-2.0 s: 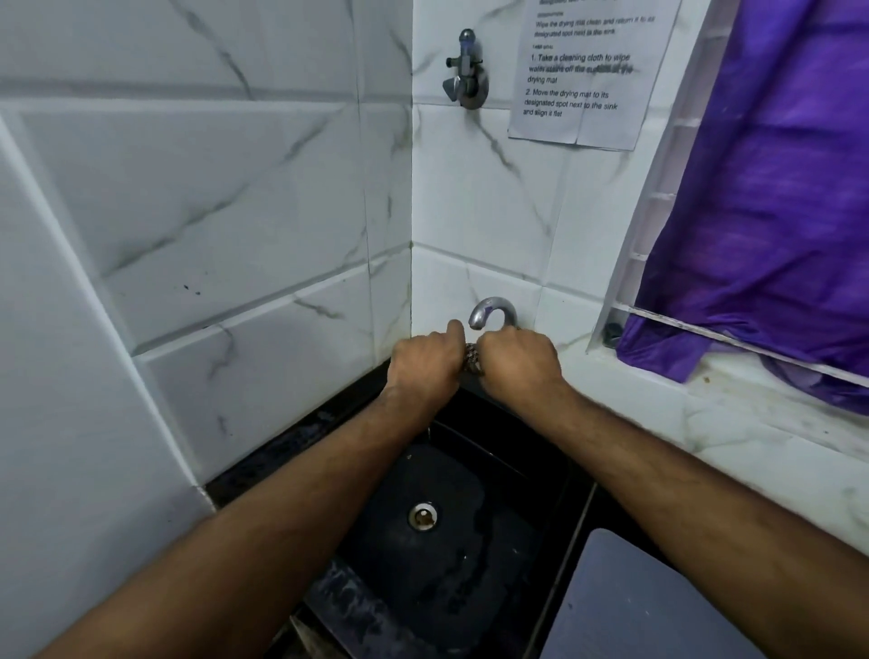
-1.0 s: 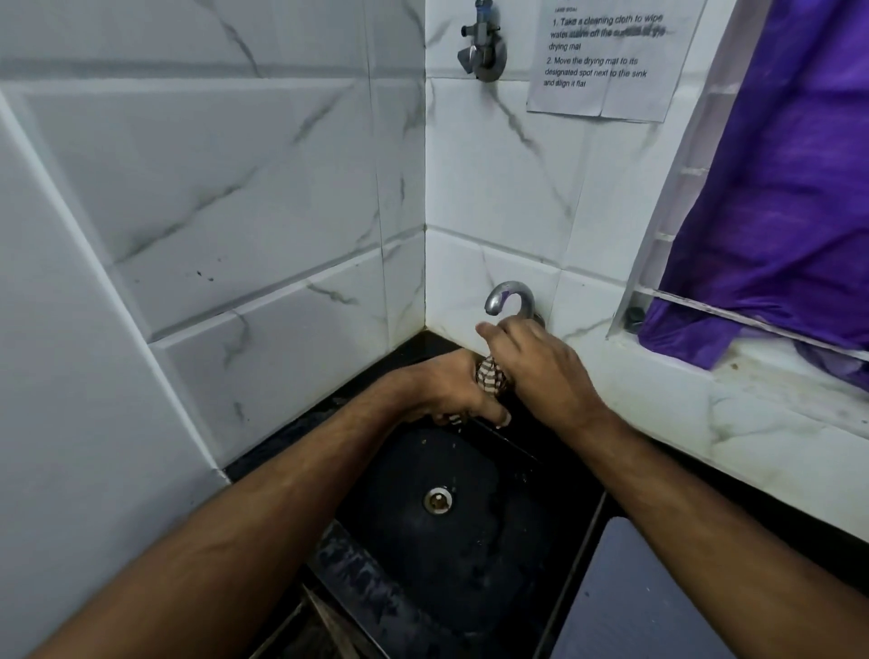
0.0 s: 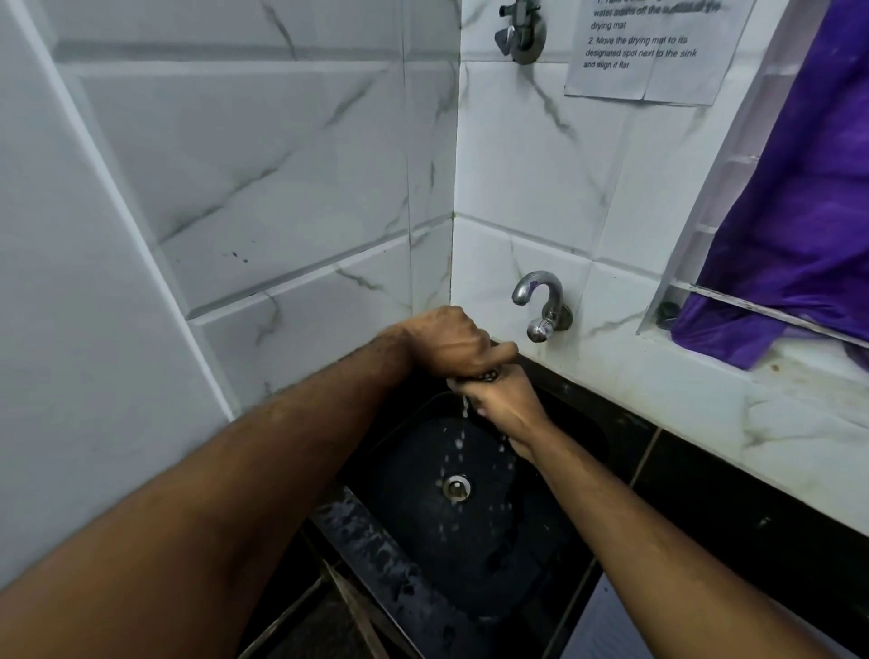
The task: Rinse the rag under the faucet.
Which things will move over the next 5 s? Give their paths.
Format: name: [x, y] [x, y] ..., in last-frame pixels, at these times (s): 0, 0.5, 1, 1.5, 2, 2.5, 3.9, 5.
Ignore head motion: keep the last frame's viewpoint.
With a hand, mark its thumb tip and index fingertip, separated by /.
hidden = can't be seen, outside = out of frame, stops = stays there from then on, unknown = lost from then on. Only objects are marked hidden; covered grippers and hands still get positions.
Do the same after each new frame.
black and white checkered rag: [489, 374] [477, 358] [493, 352] [484, 306] [501, 332] [529, 272] [782, 544] outside
left hand: [479, 348]/[489, 341] [476, 371]/[477, 357] [506, 383]/[474, 340] [459, 281]/[477, 258] [492, 302]/[525, 288] [512, 279]/[516, 246] [771, 530]/[767, 487] outside/[819, 609]
right hand: [446, 383]/[458, 387] [472, 403]/[494, 332] [506, 354]/[502, 330] [476, 318]/[490, 318] [468, 350]/[475, 343] [515, 291]/[542, 272] [806, 556]/[789, 529] outside/[843, 615]

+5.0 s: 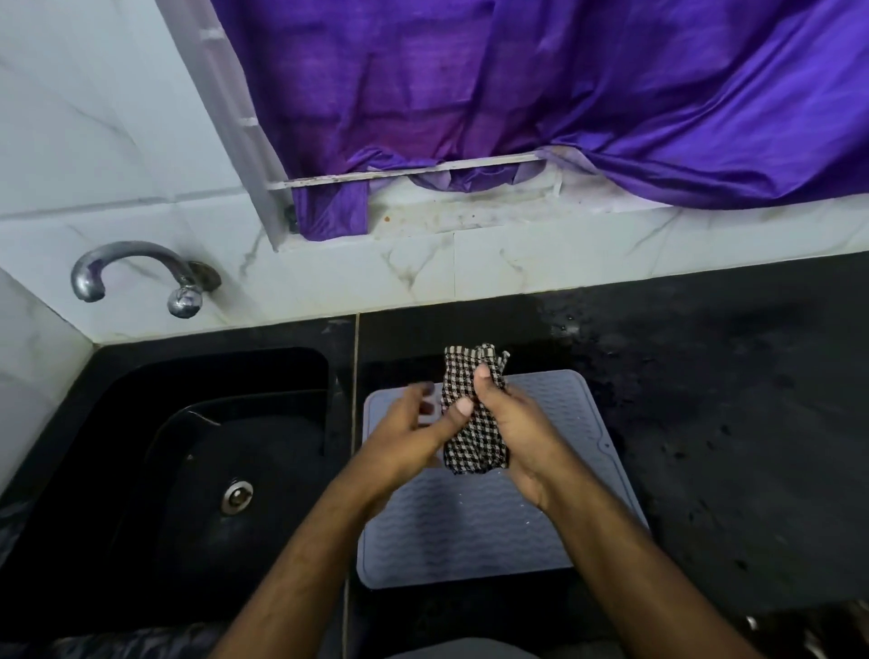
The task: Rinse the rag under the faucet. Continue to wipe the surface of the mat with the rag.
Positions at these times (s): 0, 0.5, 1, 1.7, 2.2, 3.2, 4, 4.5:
black and white checkered rag: [474, 410] [492, 464] [444, 449] [393, 497] [482, 482] [549, 433] [379, 488] [407, 492]
left hand: [471, 404]/[446, 383] [493, 468]/[491, 469] [385, 548]/[362, 451] [388, 565]/[369, 444] [383, 566]/[371, 445] [384, 560]/[381, 453] [388, 570]/[381, 459] [382, 572]/[375, 457]
right hand: [474, 365]/[448, 379] [483, 436]/[474, 437] [450, 467]/[440, 437] [411, 497]/[387, 474] [499, 483]/[474, 464] [578, 452]/[548, 417] [385, 508]/[387, 475] [429, 504]/[397, 487]

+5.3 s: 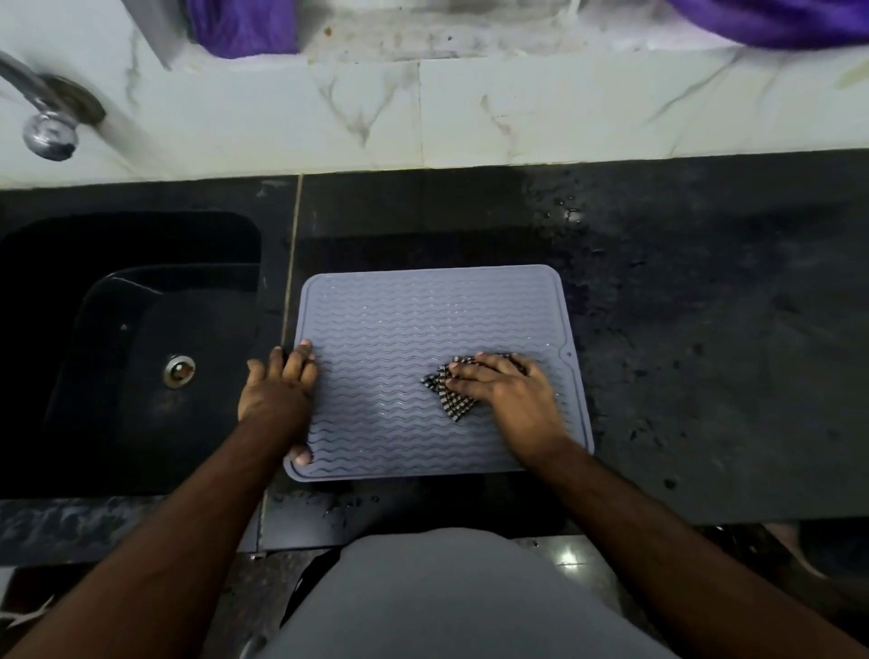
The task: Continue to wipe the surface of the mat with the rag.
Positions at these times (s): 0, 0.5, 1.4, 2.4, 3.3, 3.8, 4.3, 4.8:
black and white checkered rag: [462, 385] [527, 380] [316, 406] [383, 394] [525, 388] [561, 360] [343, 424] [321, 407]
left hand: [296, 458]/[305, 353] [296, 430]/[310, 355] [324, 450]/[300, 360] [329, 420]/[342, 346] [311, 448]/[340, 349] [319, 423]/[342, 354] [327, 457]/[326, 352] [322, 459]/[322, 352]
right hand: [479, 395]/[449, 381] [539, 387]/[513, 377] [312, 408]/[312, 375] [402, 403]/[368, 386] [542, 401]/[515, 378] [581, 387]/[572, 341] [352, 410]/[353, 368] [332, 445]/[308, 424]

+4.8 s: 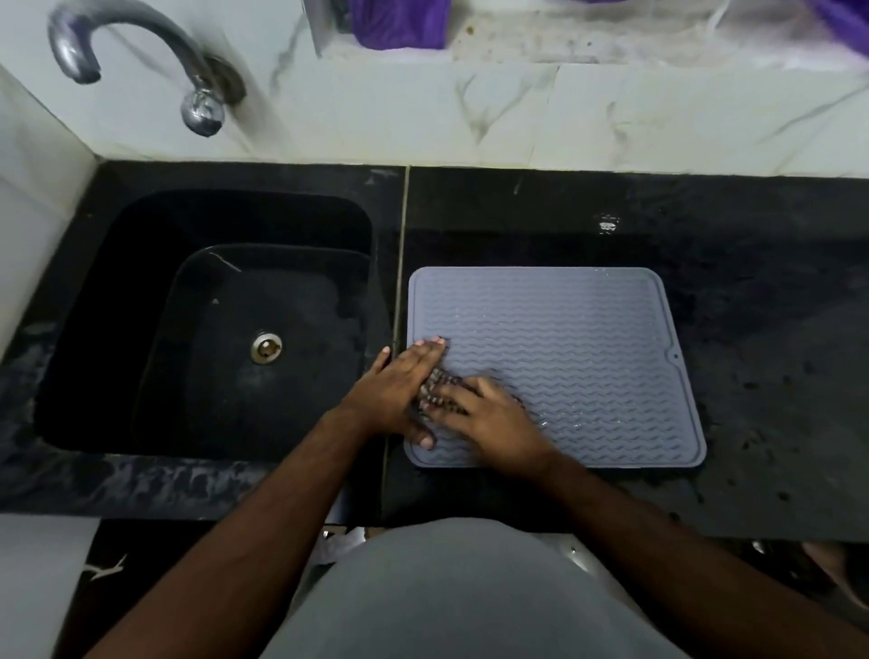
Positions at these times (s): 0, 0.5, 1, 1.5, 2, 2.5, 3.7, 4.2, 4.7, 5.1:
black and white checkered rag: [439, 394] [446, 406] [518, 403] [598, 401] [665, 397] [497, 425] [526, 420] [620, 419] [696, 396] [509, 424]
left hand: [439, 444]/[438, 340] [427, 444]/[458, 355] [419, 446]/[456, 353] [421, 451]/[455, 354] [421, 444]/[457, 353] [466, 459]/[443, 353] [435, 454]/[442, 349] [441, 413]/[445, 354] [436, 435]/[445, 352] [478, 428]/[473, 394]
right hand: [448, 431]/[426, 409] [467, 427]/[434, 413] [539, 420]/[510, 410] [622, 423]/[588, 408] [697, 423]/[655, 395] [489, 418]/[488, 391] [552, 429]/[522, 410] [647, 435]/[619, 410] [729, 417]/[700, 384] [517, 425]/[505, 398]

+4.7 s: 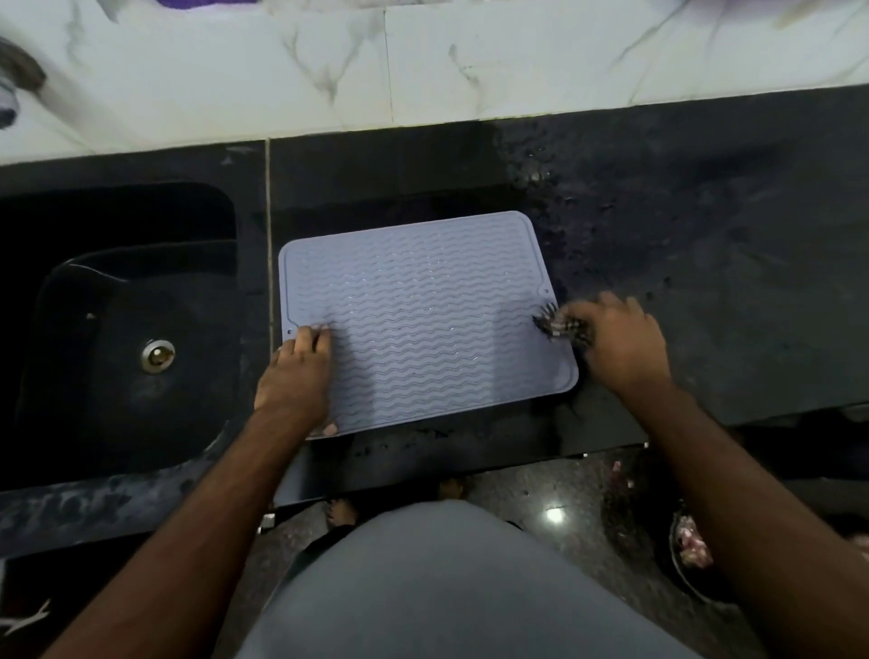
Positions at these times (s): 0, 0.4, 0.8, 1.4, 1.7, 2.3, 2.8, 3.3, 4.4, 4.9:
black and white checkered rag: [562, 325] [380, 382] [309, 387] [337, 407] [362, 405] [465, 382] [535, 364] [466, 393] [335, 421] [437, 401]
left hand: [327, 409]/[323, 325] [341, 391]/[342, 360] [309, 375]/[322, 377] [342, 454]/[331, 340] [330, 456]/[330, 341] [330, 461]/[329, 348] [329, 459]/[329, 346] [353, 421]/[337, 342] [314, 433]/[306, 344] [309, 446]/[302, 344]
right hand: [590, 339]/[565, 313] [388, 383]/[377, 358] [342, 420]/[316, 363] [342, 433]/[322, 404] [395, 403]/[366, 389] [501, 379]/[464, 362] [569, 369]/[538, 344] [483, 394]/[455, 368] [351, 418]/[330, 407] [460, 394]/[432, 384]

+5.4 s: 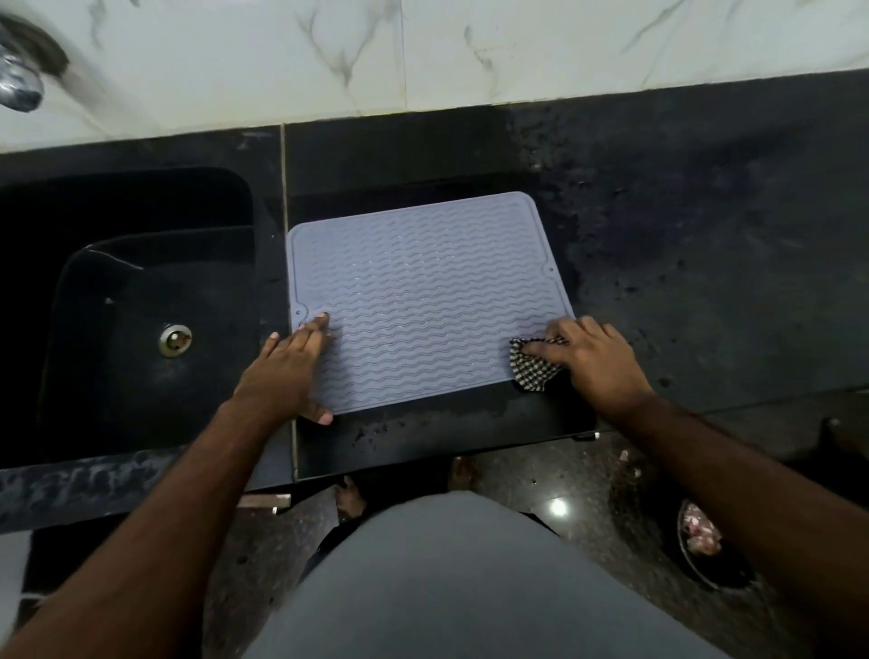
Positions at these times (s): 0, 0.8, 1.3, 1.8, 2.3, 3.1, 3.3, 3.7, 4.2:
black and white checkered rag: [536, 361] [342, 397] [351, 415] [457, 387] [534, 364] [400, 386] [333, 398] [354, 399] [452, 370]
right hand: [564, 360]/[532, 349] [367, 384]/[336, 369] [371, 416]/[344, 407] [465, 389]/[444, 385] [567, 361]/[517, 365] [427, 378]/[390, 354] [359, 382]/[323, 365] [378, 390]/[340, 384] [485, 359]/[444, 357]

